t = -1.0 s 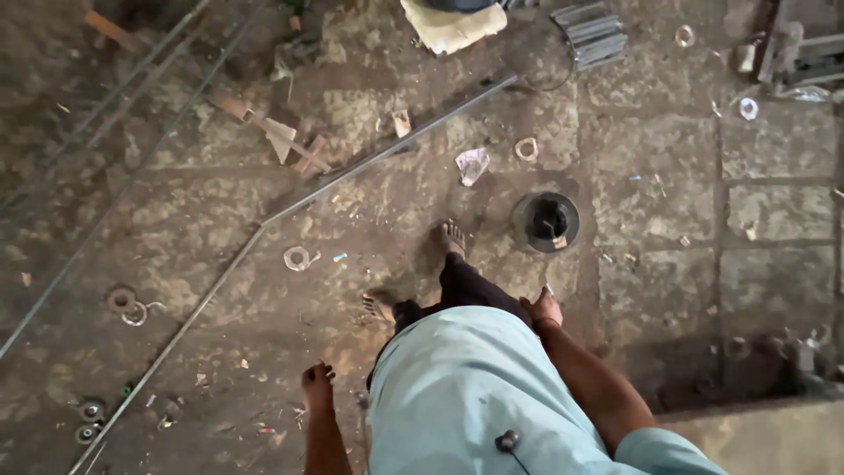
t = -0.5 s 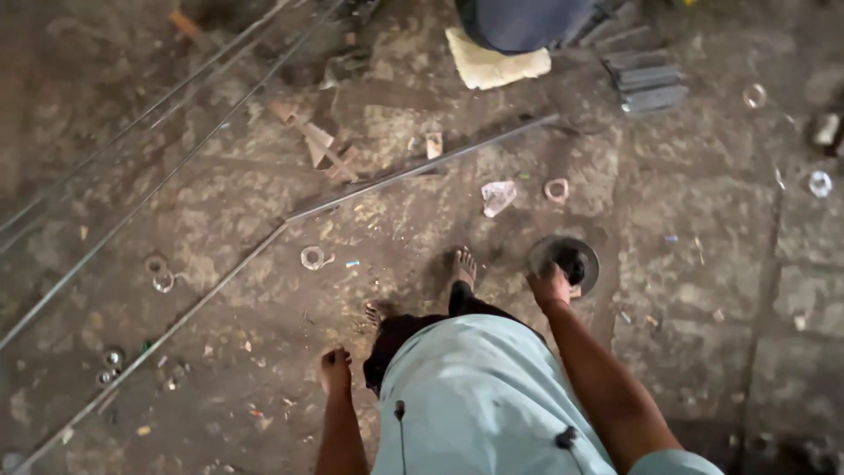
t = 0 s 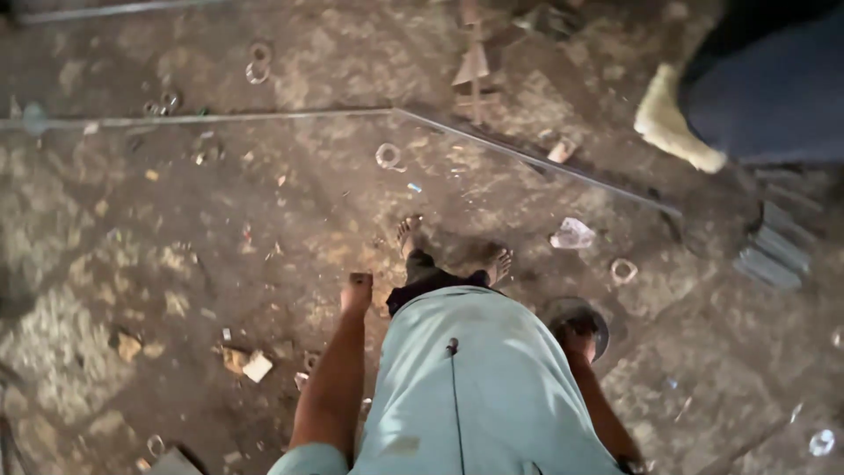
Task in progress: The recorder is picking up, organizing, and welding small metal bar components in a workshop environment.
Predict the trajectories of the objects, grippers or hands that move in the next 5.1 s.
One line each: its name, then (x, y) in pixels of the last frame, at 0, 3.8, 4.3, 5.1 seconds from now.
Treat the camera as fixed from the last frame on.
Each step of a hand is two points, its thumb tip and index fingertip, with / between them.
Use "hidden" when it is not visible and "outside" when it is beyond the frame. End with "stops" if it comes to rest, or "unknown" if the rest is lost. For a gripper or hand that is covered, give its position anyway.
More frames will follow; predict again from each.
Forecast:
short dark metal bar: hidden hidden (559, 358) (584, 379)
left hand: (371, 271)/(366, 277) (360, 280)/(358, 276) (391, 244)/(383, 244) (445, 246)/(437, 243)

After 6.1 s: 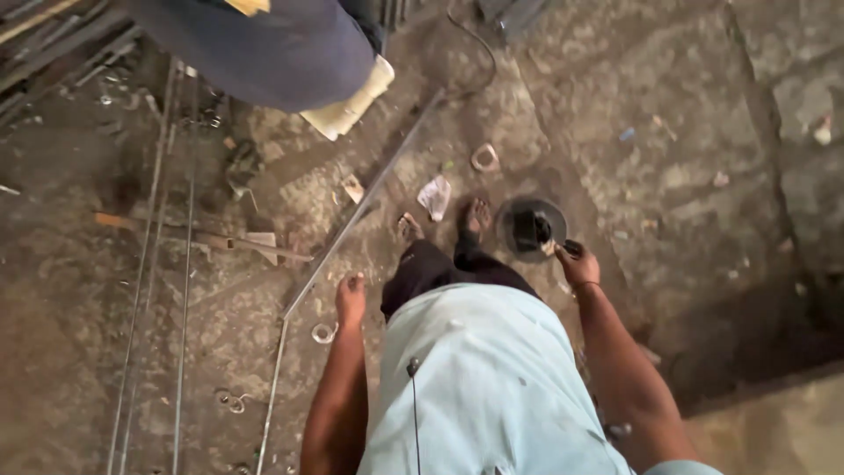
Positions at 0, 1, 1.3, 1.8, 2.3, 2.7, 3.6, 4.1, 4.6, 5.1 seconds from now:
short dark metal bar: (572, 248) (613, 203) (640, 155) outside (660, 13) (710, 12) outside outside outside outside
left hand: (362, 273)/(356, 276) (386, 145)/(374, 149) (403, 142)/(392, 149) (457, 168)/(455, 178) (465, 183)/(468, 193) (453, 146)/(444, 157) (521, 130)/(516, 145) (524, 110)/(524, 120) (542, 56)/(541, 67) outside/(580, 1)
right hand: (555, 248)/(567, 242) (593, 196)/(600, 197) (623, 150)/(630, 153) (658, 0)/outside (638, 20)/(646, 17) (683, 15)/(689, 17) outside outside outside outside

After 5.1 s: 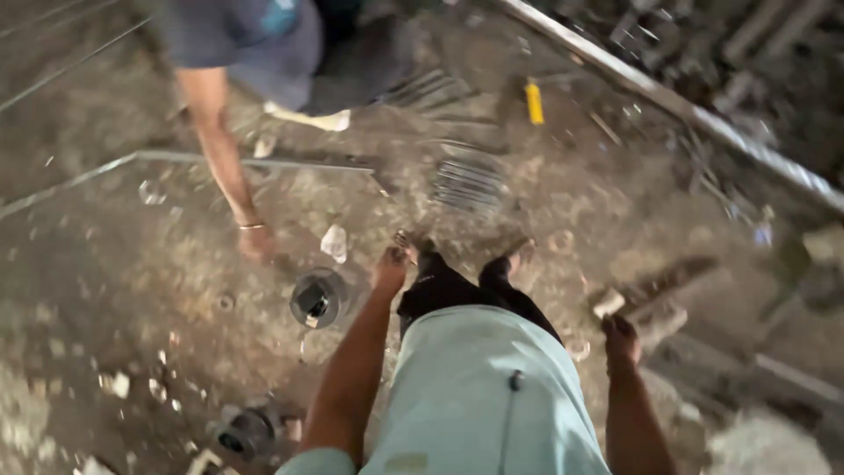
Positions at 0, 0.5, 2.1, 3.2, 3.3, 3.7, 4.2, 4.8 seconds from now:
short dark metal bar: (620, 325) (599, 283) (377, 326) outside outside outside outside outside
left hand: (407, 253)/(397, 250) (386, 279)/(381, 285) outside outside outside outside outside outside
right hand: (605, 315)/(610, 313) (587, 277)/(591, 280) (375, 353)/(376, 331) outside outside outside outside outside

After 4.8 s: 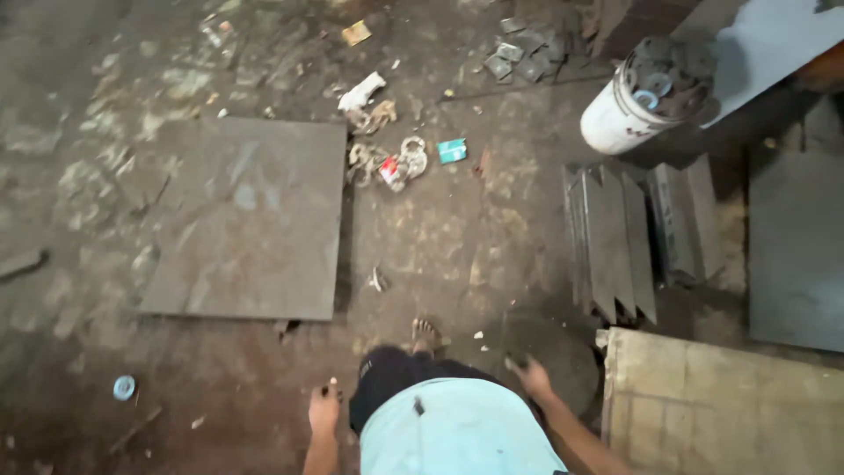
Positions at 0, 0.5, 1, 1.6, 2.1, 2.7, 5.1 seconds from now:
short dark metal bar: (518, 360) (487, 174) (485, 73) outside outside outside hidden
small dark metal piece: (326, 389) (322, 174) outside outside outside outside hidden
left hand: (333, 374)/(326, 383) (325, 201)/(318, 222) outside outside outside outside unknown
right hand: (505, 360)/(522, 351) (475, 166)/(486, 173) (472, 59)/(481, 72) outside outside outside outside

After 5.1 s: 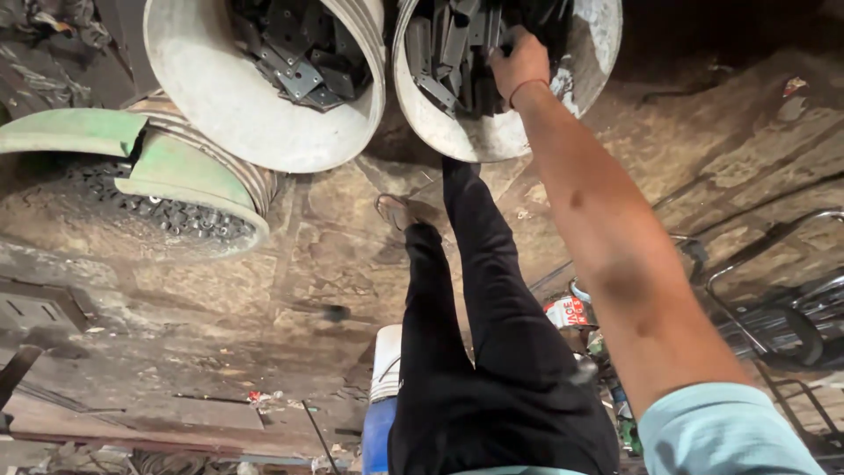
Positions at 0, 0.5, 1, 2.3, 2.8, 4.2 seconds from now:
gray rectangular metal bracket: (496, 40) (443, 154) outside outside outside outside
short dark metal bar: hidden (480, 206) outside outside outside outside
right hand: (493, 53)/(505, 43) (468, 181)/(455, 156) outside outside outside outside

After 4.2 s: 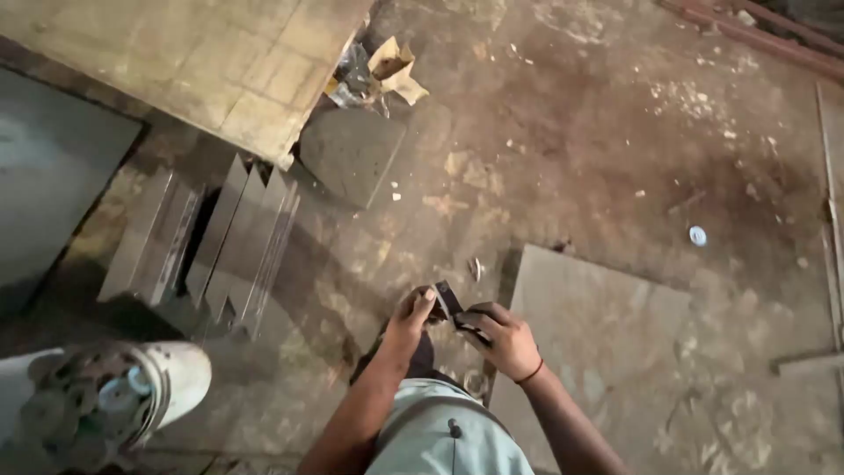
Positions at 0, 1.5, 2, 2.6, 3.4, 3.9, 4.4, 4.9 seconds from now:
gray rectangular metal bracket: (448, 301) outside outside outside outside outside outside outside
short dark metal bar: (475, 331) outside outside outside outside outside outside outside
small dark metal piece: (430, 303) outside outside outside hidden hidden hidden hidden
left hand: (430, 298)/(439, 298) outside outside outside outside outside outside outside
right hand: (464, 337)/(461, 322) outside outside outside outside outside outside outside

